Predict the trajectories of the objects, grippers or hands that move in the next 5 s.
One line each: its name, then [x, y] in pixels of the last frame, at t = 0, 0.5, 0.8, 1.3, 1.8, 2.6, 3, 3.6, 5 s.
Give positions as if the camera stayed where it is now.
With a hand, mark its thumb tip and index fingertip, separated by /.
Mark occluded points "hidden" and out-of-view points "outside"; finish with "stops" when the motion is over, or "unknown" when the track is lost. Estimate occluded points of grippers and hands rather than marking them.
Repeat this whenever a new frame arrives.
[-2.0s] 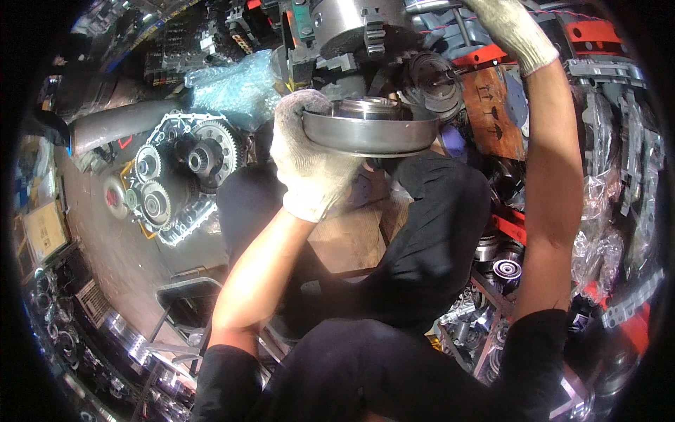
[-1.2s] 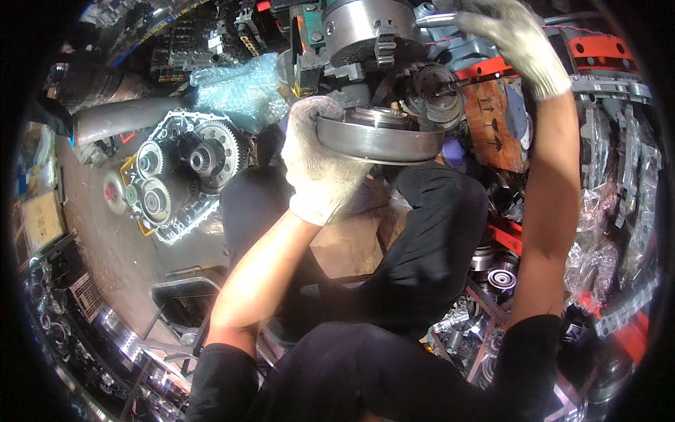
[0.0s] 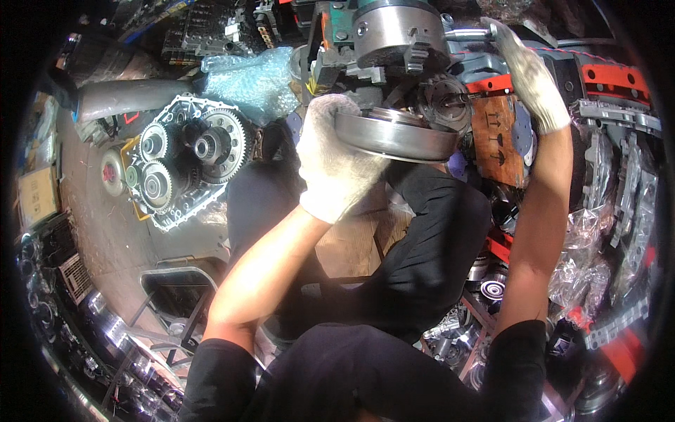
round steel clutch drum: [397, 137] [401, 137] [405, 122] [408, 123] [407, 135] [412, 115] [413, 114] [413, 115] [404, 124]
left hand: [390, 135]/[353, 103] [397, 135]/[359, 101] [404, 126]/[361, 94] [407, 116]/[366, 84] [406, 123]/[367, 86] [410, 118]/[371, 88] [413, 119]/[368, 87] [412, 117]/[369, 88] [397, 118]/[364, 92]
right hand: [504, 29]/[484, 8] [537, 42]/[506, 8] [471, 131]/[483, 90] [408, 133]/[423, 106] [406, 136]/[426, 110] [469, 126]/[467, 97] [502, 52]/[490, 38] [498, 31]/[476, 40] [500, 56]/[477, 39]

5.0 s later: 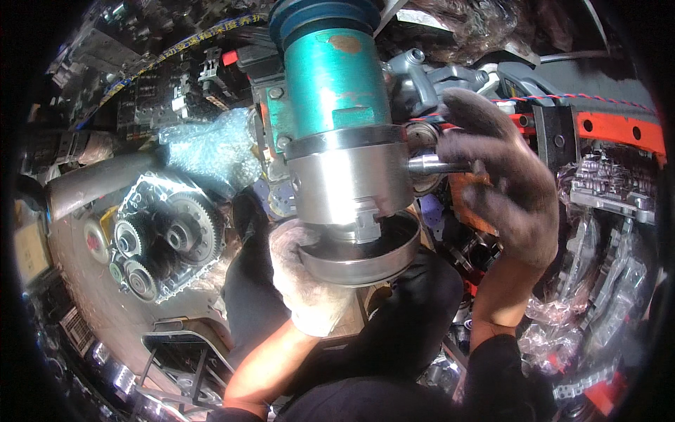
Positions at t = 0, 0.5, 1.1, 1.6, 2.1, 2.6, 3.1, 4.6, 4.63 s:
steel T-handle chuck key: [445, 165] [454, 162] [457, 160] [454, 163] [441, 163] [457, 160] stops
left hand: [354, 250]/[314, 232] [369, 251]/[321, 229] [369, 250]/[318, 231] [368, 254]/[319, 231] [364, 251]/[319, 227] [364, 249]/[313, 226] [361, 243]/[317, 221] stops
right hand: [479, 207]/[453, 158] [478, 245]/[469, 211] [484, 145]/[456, 126] [507, 248]/[465, 209] [527, 199]/[455, 165] [509, 167]/[449, 145] [482, 152]/[460, 131] [378, 245]/[409, 192] [373, 246]/[406, 192]

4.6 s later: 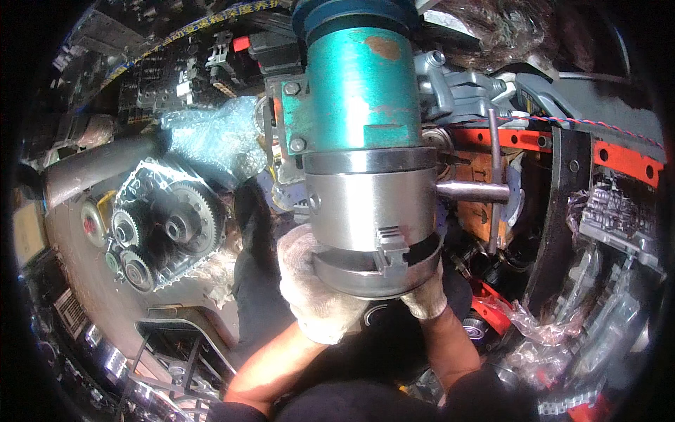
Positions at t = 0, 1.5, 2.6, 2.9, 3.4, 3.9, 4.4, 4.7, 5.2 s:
round steel clutch drum: [378, 279] [376, 255] [366, 251] [372, 269] [372, 294] [383, 286] [392, 275] [388, 274] [388, 258]
left hand: [374, 261]/[329, 231] [393, 276]/[299, 197] [381, 263]/[301, 195] [376, 244]/[289, 195] [363, 275]/[331, 223] [397, 271]/[303, 201] [401, 278]/[303, 202] [397, 269]/[300, 198] [404, 265]/[299, 194]
right hand: [379, 254]/[418, 202] [375, 235]/[395, 205] [368, 246]/[413, 189] [376, 240]/[423, 192] [412, 237]/[414, 200] [383, 251]/[419, 208] [404, 254]/[429, 220] [391, 252]/[419, 215] [405, 250]/[434, 185]

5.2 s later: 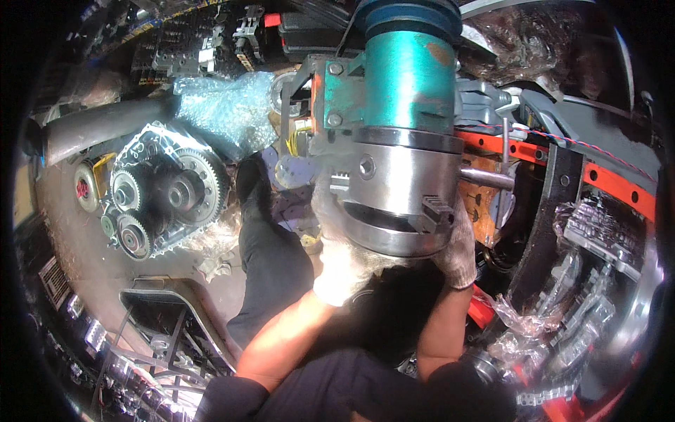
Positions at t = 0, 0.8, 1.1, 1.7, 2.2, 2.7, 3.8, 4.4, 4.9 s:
round steel clutch drum: [397, 237] [399, 218] stops
steel T-handle chuck key: [496, 180] [493, 178] [495, 180] [496, 179] [498, 172] [498, 174] [484, 176] [478, 177] [477, 173]
left hand: [411, 246]/[327, 169] [417, 242]/[331, 163] [417, 236]/[330, 157] [418, 240]/[343, 161] [430, 251]/[348, 158] [414, 219]/[364, 148] [405, 215]/[341, 162] [409, 244]/[332, 163] [410, 244]/[330, 164]
right hand: [411, 232]/[441, 178] [505, 160]/[491, 136] [518, 174]/[522, 133] [519, 160]/[521, 127] [522, 159]/[504, 168] [504, 141]/[487, 165] [479, 148]/[482, 149] [478, 148]/[476, 156] [485, 144]/[478, 140]

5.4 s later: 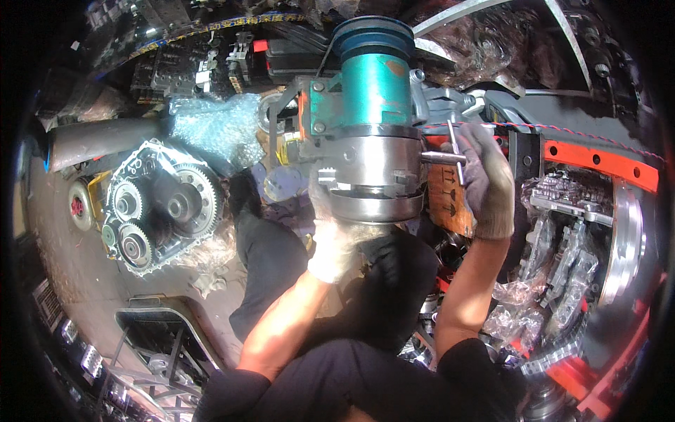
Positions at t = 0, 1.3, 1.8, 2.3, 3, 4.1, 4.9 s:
round steel clutch drum: [377, 206] [356, 217] [352, 218] [362, 218] [360, 223] [366, 207] [361, 208]
steel T-handle chuck key: [450, 158] [431, 158] [442, 159] [449, 160] stops
left hand: [389, 222]/[317, 162] [359, 222]/[326, 182] [356, 227]/[327, 187] [359, 228]/[334, 180] [361, 235]/[315, 187] [304, 175]/[345, 160] [368, 196]/[362, 167]
right hand: [461, 152]/[461, 120] [430, 169]/[445, 151] [449, 142]/[447, 101] [452, 180]/[473, 122] [397, 209]/[408, 180] [378, 229]/[402, 165] [361, 225]/[408, 169]

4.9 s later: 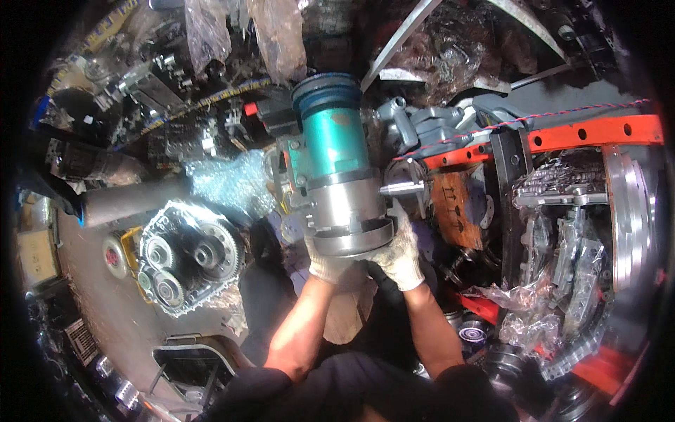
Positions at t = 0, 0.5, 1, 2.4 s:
round steel clutch drum: [353, 242] [363, 255] [377, 260] [377, 251]
steel T-handle chuck key: [409, 187] [409, 187] [409, 187] [428, 187]
left hand: [360, 229]/[350, 205] [370, 239]/[361, 214] [349, 231]/[361, 213] [303, 219]/[357, 191]
right hand: [353, 257]/[391, 198] [371, 237]/[399, 200] [382, 243]/[404, 201] [431, 158]/[424, 150]

